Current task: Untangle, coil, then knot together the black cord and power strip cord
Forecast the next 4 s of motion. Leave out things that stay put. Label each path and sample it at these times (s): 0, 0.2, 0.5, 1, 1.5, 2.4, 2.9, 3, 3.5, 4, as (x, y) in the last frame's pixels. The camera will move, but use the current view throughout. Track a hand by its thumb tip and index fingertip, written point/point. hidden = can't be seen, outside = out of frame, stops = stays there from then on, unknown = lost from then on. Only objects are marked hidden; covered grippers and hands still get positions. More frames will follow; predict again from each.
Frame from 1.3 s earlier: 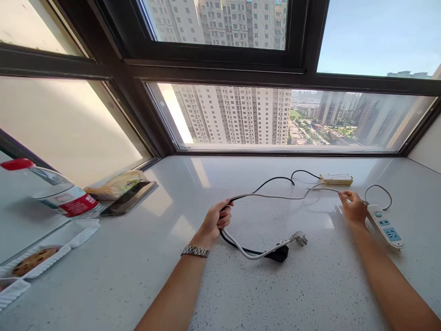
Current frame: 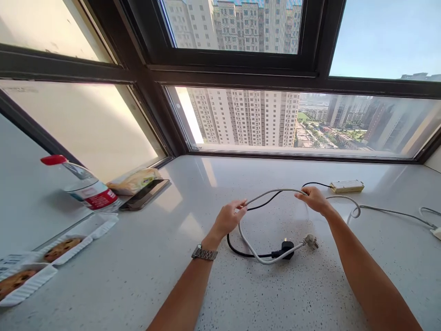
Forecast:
black cord with yellowish power strip: (265, 202) (274, 194) (288, 185) (284, 161) (272, 160) (294, 208) (290, 225) (290, 227) (293, 232) (296, 229)
white power strip with gray cord: (289, 190) (293, 189) (300, 187) (294, 166) (286, 154) (316, 223) (315, 232) (315, 235) (318, 243) (320, 243)
left hand: (251, 205)/(251, 203) (279, 205)/(267, 178) (295, 201)/(288, 203) (284, 163)/(270, 177) (275, 148)/(263, 169) (296, 211)/(268, 218) (276, 205)/(265, 217) (275, 207)/(268, 219) (277, 214)/(275, 224) (277, 217)/(273, 230)
right hand: (295, 194)/(304, 199) (298, 193)/(302, 198) (310, 182)/(313, 188) (292, 189)/(296, 189) (265, 243)/(250, 242) (316, 176)/(322, 180) (297, 202)/(289, 210) (299, 203)/(288, 211) (302, 210)/(291, 218) (306, 209)/(297, 216)

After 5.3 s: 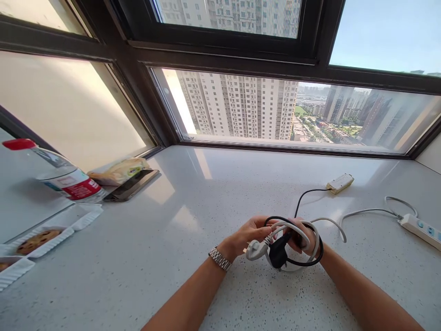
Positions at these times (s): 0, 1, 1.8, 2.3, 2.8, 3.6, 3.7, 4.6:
black cord with yellowish power strip: (289, 239) (286, 245) (291, 234) (301, 204) (256, 180) (241, 180) (240, 179) (229, 167)
white power strip with gray cord: (310, 241) (295, 236) (302, 238) (320, 205) (293, 192) (281, 189) (280, 189) (257, 173)
left hand: (275, 229)/(278, 229) (269, 233)/(273, 234) (242, 231)/(252, 234) (224, 202)/(230, 200) (204, 183)/(203, 181) (197, 192)/(196, 193) (197, 192)/(196, 194) (197, 173)/(190, 173)
right hand: (290, 216)/(286, 243) (295, 232)/(289, 226) (302, 247)/(321, 248) (325, 220)/(330, 218) (382, 229)/(392, 220) (322, 186)/(331, 187) (313, 181)/(322, 182) (291, 214)/(300, 227)

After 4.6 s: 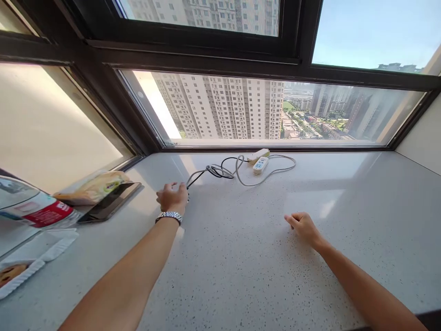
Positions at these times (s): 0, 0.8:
white power strip with gray cord: (248, 175) (250, 165)
left hand: (184, 181)/(177, 182) (264, 166)/(265, 159)

